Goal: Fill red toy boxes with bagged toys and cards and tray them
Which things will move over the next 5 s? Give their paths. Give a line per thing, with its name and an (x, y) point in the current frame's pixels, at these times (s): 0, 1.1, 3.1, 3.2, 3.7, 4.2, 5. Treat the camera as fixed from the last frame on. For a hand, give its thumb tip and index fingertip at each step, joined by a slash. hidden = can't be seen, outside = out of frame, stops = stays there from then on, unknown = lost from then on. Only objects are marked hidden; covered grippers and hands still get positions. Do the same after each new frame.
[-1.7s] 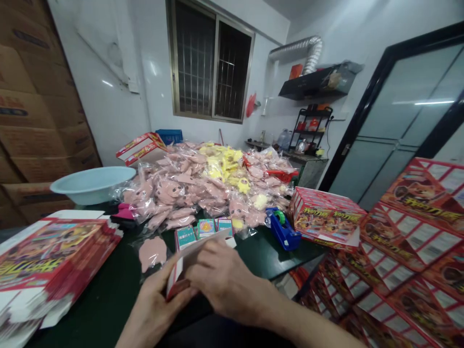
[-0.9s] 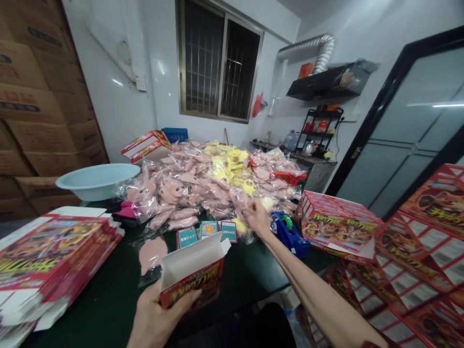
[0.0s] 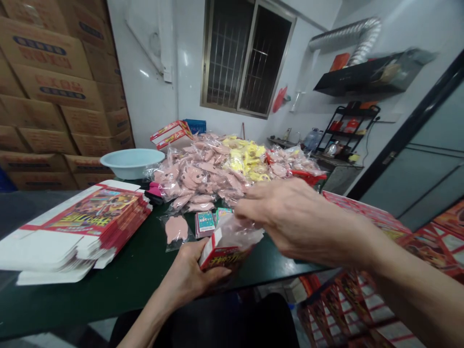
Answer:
red printed toy box: (228, 251) (216, 259) (154, 269) (157, 267) (210, 263) (209, 273) (216, 273)
bagged pink toy: (236, 232) (235, 241) (156, 249) (156, 249) (208, 249) (208, 250) (217, 255)
orange and blue picture cards: hidden hidden (225, 219) (225, 218) (255, 206) (223, 219) (227, 223)
left hand: (228, 269)/(226, 255) (221, 275)/(216, 259) (165, 269)/(155, 253) (166, 270)/(154, 253) (209, 274)/(208, 255) (215, 278)/(215, 260) (218, 284)/(221, 259)
right hand: (259, 221)/(254, 229) (232, 242)/(221, 224) (223, 221)/(227, 222) (223, 217)/(225, 221) (272, 192)/(270, 197) (233, 203)/(247, 214) (228, 232)/(239, 234)

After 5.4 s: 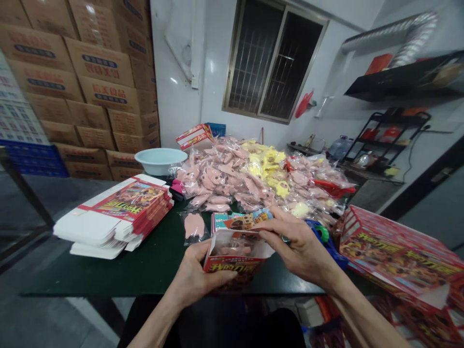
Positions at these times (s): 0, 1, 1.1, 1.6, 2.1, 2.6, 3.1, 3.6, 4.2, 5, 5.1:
red printed toy box: (235, 263) (234, 264) (235, 265) (226, 262) (217, 245) (219, 248) (217, 252) (217, 255) (213, 255) (232, 249) (232, 250)
orange and blue picture cards: (246, 221) (275, 208) (260, 227) (229, 244) (219, 232) (220, 231) hidden hidden hidden hidden hidden
left hand: (237, 275)/(240, 252) (237, 272)/(238, 250) (238, 276)/(241, 251) (235, 276)/(233, 256) (222, 251)/(213, 233) (199, 237)/(204, 233) (204, 229)/(200, 233) (209, 239)/(207, 234) (203, 240)/(206, 245) (227, 250)/(220, 233) (226, 250)/(219, 234)
right hand: (261, 230)/(253, 235) (291, 208)/(290, 193) (284, 225)/(289, 203) (229, 267)/(234, 236) (240, 234)/(251, 217) (239, 240)/(235, 230) (244, 240)/(240, 237) (241, 239)/(239, 237) (238, 256)/(232, 246) (342, 241)/(344, 250) (340, 241)/(342, 249)

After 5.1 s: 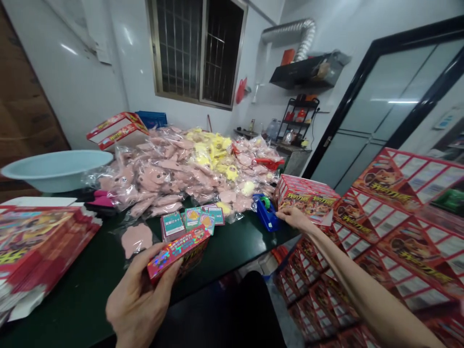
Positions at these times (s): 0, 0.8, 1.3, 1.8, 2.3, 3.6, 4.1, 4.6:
red printed toy box: (180, 255) (180, 256) (183, 260) (180, 265) (176, 268) (347, 202) (316, 209) hidden
left hand: (174, 258)/(160, 245) (172, 259)/(161, 243) (174, 260)/(163, 247) (179, 269)/(169, 255) (177, 271)/(167, 259) unknown
right hand: (278, 207)/(280, 212) (284, 218)/(282, 218) (274, 233)/(277, 241) (194, 258)/(194, 276) (181, 269)/(187, 292) (356, 206)/(362, 197) (323, 205)/(337, 193) unknown

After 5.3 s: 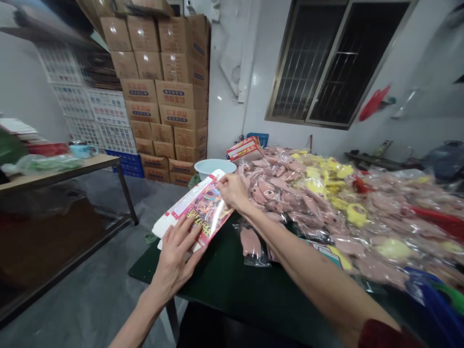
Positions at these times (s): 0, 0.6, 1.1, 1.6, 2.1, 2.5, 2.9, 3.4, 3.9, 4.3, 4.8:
red printed toy box: (201, 213) (324, 293) (302, 285) (303, 276) (316, 284) (318, 289) (332, 293) outside (311, 281) (312, 288) (323, 295)
left hand: (202, 247)/(202, 227) (326, 305)/(303, 259) (312, 277)/(297, 258) (298, 272)/(278, 234) (295, 253)/(291, 242) (300, 253)/(305, 252) (322, 280)/(333, 280) (313, 280)/(319, 282) (305, 272)/(316, 270) (309, 286)/(323, 283) (311, 288)/(330, 285)
right hand: (220, 185)/(221, 186) (338, 280)/(340, 286) (384, 292)/(409, 287) (344, 277)/(347, 256) (367, 280)/(359, 272) (368, 282)/(351, 268) (385, 298)/(362, 281) (361, 301)/(349, 296) (347, 282)/(343, 275) (355, 292)/(347, 290) (359, 295)/(350, 296)

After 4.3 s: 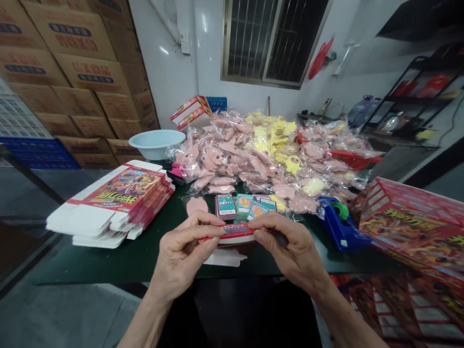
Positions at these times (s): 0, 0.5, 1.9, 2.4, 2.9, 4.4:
right hand: (257, 233)/(251, 233) (257, 235)/(251, 237) (367, 224)/(366, 226) (364, 222)/(368, 228) (359, 241)/(358, 249) (237, 239)/(241, 257)

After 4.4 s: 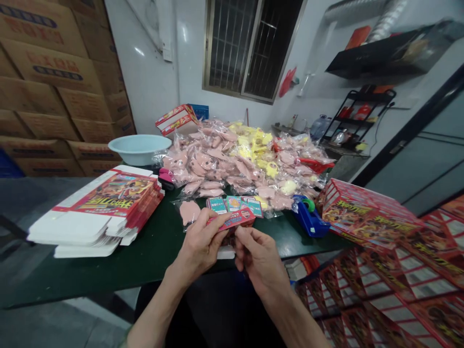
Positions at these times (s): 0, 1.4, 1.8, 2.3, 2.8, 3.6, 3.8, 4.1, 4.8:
red printed toy box: (232, 224) (233, 224) (231, 220) (221, 228) (250, 230) hidden hidden hidden (226, 230)
bagged pale yellow toy: (288, 188) (288, 188) (288, 188) (288, 188) (288, 188) (288, 188) (288, 188) (283, 181) (275, 183)
left hand: (223, 229)/(232, 215) (226, 226)/(234, 216) (229, 217)/(232, 209) (199, 219)/(194, 207) (222, 243)/(208, 227) unknown
right hand: (238, 226)/(240, 242) (233, 224)/(231, 240) (225, 231)/(223, 243) (258, 247)/(253, 242) (274, 224)/(272, 220) (293, 183)/(299, 188) (289, 181)/(295, 182) (286, 183)/(291, 182) (270, 181)/(271, 176)

